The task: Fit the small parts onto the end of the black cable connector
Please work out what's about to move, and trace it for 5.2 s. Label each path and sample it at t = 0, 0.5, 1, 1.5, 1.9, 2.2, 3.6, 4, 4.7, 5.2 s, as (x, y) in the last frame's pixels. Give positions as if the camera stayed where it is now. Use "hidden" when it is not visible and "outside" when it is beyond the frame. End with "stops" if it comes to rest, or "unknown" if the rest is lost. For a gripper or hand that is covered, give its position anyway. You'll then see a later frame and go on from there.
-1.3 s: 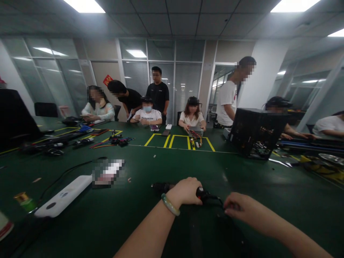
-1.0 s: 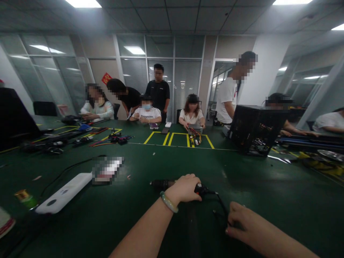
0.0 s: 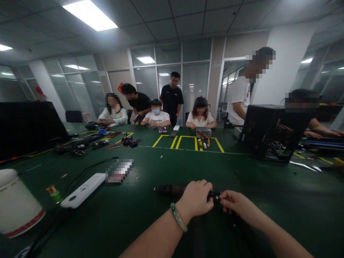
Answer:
black electric screwdriver: (182, 191) (186, 192) (188, 188) (189, 189) (188, 188) (188, 188) (187, 185) stops

